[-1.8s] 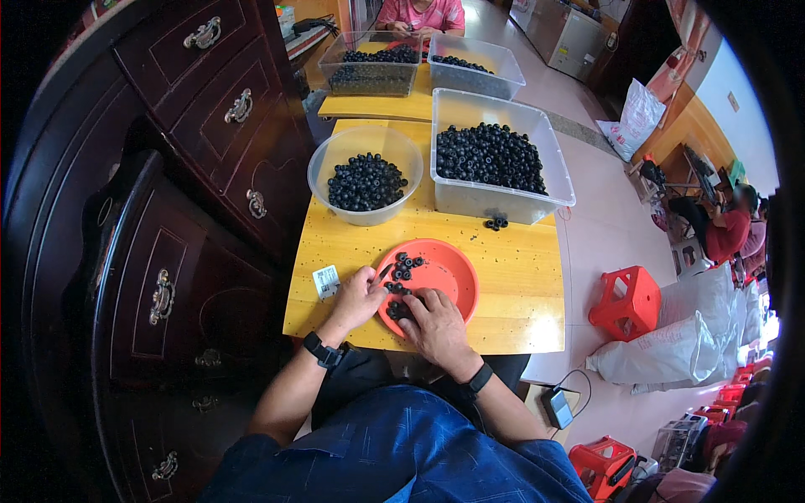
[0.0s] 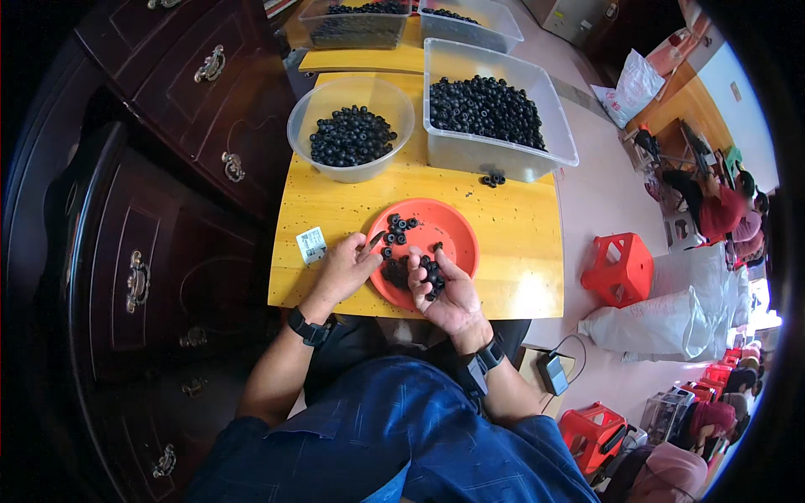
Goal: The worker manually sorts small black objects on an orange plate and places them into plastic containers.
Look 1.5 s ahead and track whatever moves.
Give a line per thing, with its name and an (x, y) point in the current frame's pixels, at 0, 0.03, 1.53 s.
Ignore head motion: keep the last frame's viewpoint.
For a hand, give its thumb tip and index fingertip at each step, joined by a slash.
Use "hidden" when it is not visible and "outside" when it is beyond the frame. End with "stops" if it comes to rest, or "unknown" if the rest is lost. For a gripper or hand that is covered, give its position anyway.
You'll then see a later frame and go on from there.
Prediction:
small dark trimming blade: (375, 240) (375, 239) (399, 254)
left hand: (378, 259)/(368, 252) (378, 258)/(368, 251) (399, 269)/(400, 256)
right hand: (443, 250)/(417, 249) (443, 249)/(417, 248) (423, 255)/(400, 252)

